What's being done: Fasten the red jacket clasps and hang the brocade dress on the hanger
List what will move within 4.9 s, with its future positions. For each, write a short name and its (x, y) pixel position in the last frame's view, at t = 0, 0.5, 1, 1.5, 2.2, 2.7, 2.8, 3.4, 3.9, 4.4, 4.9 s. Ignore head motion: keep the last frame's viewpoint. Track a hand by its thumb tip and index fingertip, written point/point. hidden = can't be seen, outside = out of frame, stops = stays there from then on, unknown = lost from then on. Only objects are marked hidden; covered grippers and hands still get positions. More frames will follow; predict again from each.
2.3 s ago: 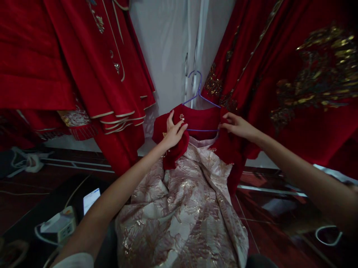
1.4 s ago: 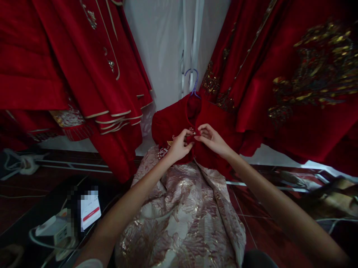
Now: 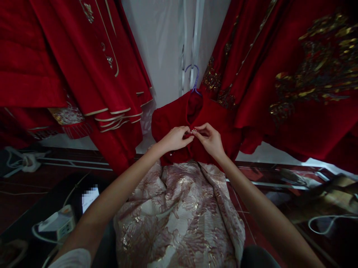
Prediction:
left hand: (192, 137)/(192, 136) (195, 135)/(194, 137) (197, 132)/(196, 136) (202, 135)/(201, 136) (206, 149)/(205, 137) (192, 131)/(201, 137) (199, 140)/(202, 143) (176, 139)/(174, 137) (180, 139)/(179, 137) (180, 139)/(178, 138) (178, 158)/(177, 152)
right hand: (195, 132)/(196, 131) (198, 133)/(198, 128) (201, 131)/(201, 126) (203, 147)/(206, 138) (239, 138)/(239, 139) (228, 143)/(220, 142) (220, 146)/(215, 145) (198, 152)/(200, 149) (184, 138)/(185, 137) (184, 137)/(182, 136) (202, 153)/(198, 152)

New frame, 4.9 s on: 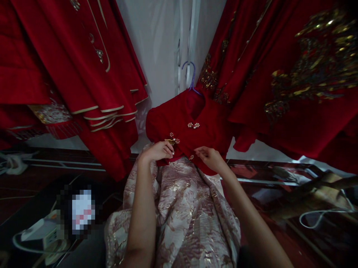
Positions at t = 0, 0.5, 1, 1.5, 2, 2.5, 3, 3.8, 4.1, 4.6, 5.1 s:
left hand: (174, 159)/(173, 152) (179, 158)/(178, 156) (175, 157)/(177, 156) (176, 157)/(176, 158) (174, 158)/(176, 158) (177, 160)/(175, 155) (179, 158)/(178, 153) (173, 136)/(174, 139) (173, 136)/(174, 137) (177, 132)/(172, 129) (197, 129)/(196, 126)
right hand: (198, 153)/(194, 152) (189, 158)/(190, 153) (188, 157)/(190, 156) (181, 154)/(181, 153) (181, 155)/(180, 154) (190, 153)/(189, 151) (184, 158)/(182, 155) (187, 161)/(187, 156) (186, 162)/(185, 157) (193, 170)/(192, 165) (201, 174)/(202, 169)

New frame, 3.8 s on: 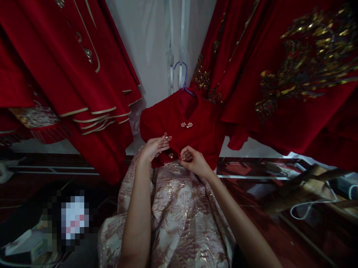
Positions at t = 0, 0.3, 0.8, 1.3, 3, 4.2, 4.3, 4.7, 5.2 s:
red jacket with flower clasps: (182, 130) (183, 131) (183, 131) (187, 133) (186, 115) (154, 142) (152, 147) (147, 144) (147, 144)
pink and gold brocade dress: (171, 211) (171, 211) (171, 211) (171, 211) (175, 198) (174, 206) (175, 208) stops
left hand: (167, 137)/(169, 140) (167, 136)/(168, 137) (171, 133)/(166, 129) (191, 129)/(189, 126) (149, 118)/(150, 116) (152, 128)/(153, 130) (164, 125)/(165, 127) (187, 130)/(189, 131) (187, 129)/(189, 131)
right hand: (182, 161)/(181, 157) (181, 162)/(180, 157) (187, 170)/(187, 165) (195, 174)/(197, 169) (226, 103)/(229, 112) (231, 127)/(231, 129) (231, 120)/(231, 120) (237, 115)/(236, 115) (241, 113)/(239, 114)

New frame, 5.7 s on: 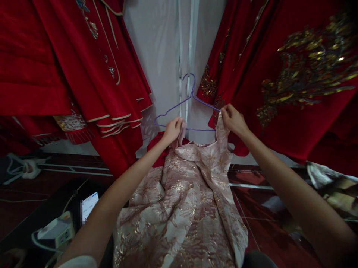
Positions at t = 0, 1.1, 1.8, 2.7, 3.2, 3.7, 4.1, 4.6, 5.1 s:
red jacket with flower clasps: (159, 148) (159, 148) (159, 147) (173, 133) (163, 129) (170, 130) (188, 122) stops
pink and gold brocade dress: (185, 203) (184, 198) (183, 195) (183, 197) (180, 200) stops
left hand: (181, 120)/(183, 123) (165, 111)/(166, 113) (160, 128)/(160, 129) (186, 105)/(183, 111) (172, 108)/(174, 114) (176, 113)/(173, 120) (179, 117)/(175, 121) (181, 119)/(176, 122) (181, 120)/(177, 123)
right hand: (221, 109)/(221, 112) (221, 109)/(224, 113) (221, 109)/(225, 114) (220, 107)/(227, 114) (191, 119)/(191, 116) unknown

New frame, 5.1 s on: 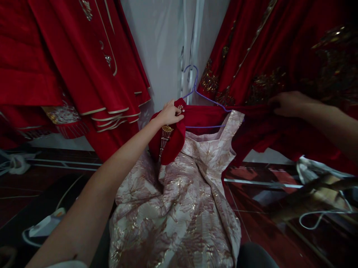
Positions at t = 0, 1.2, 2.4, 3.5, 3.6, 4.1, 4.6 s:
red jacket with flower clasps: (196, 119) (192, 128) (193, 130) (193, 130) (193, 130) (193, 130) (197, 134)
left hand: (182, 116)/(178, 119) (192, 145)/(194, 145) (190, 139)/(194, 130) (200, 135)/(198, 131) (200, 137)/(196, 131) (198, 134)/(198, 135) (203, 133)/(199, 134)

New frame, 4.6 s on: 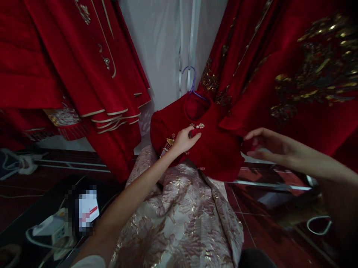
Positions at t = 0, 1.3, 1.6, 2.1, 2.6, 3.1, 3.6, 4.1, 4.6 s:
left hand: (201, 134)/(198, 135) (174, 139)/(170, 135) (174, 139)/(170, 135) (176, 139)/(176, 137) (176, 139)/(176, 137) (178, 162)/(172, 155) (186, 159)/(186, 155) (182, 160)/(180, 155) (183, 161)/(182, 156)
right hand: (251, 154)/(246, 140) (208, 135)/(211, 130) (181, 149)/(183, 141) (179, 139)/(180, 137) (180, 137)/(180, 136) (197, 154)/(194, 153) (194, 160)/(195, 154) (191, 161)/(193, 159) (188, 156)/(189, 156)

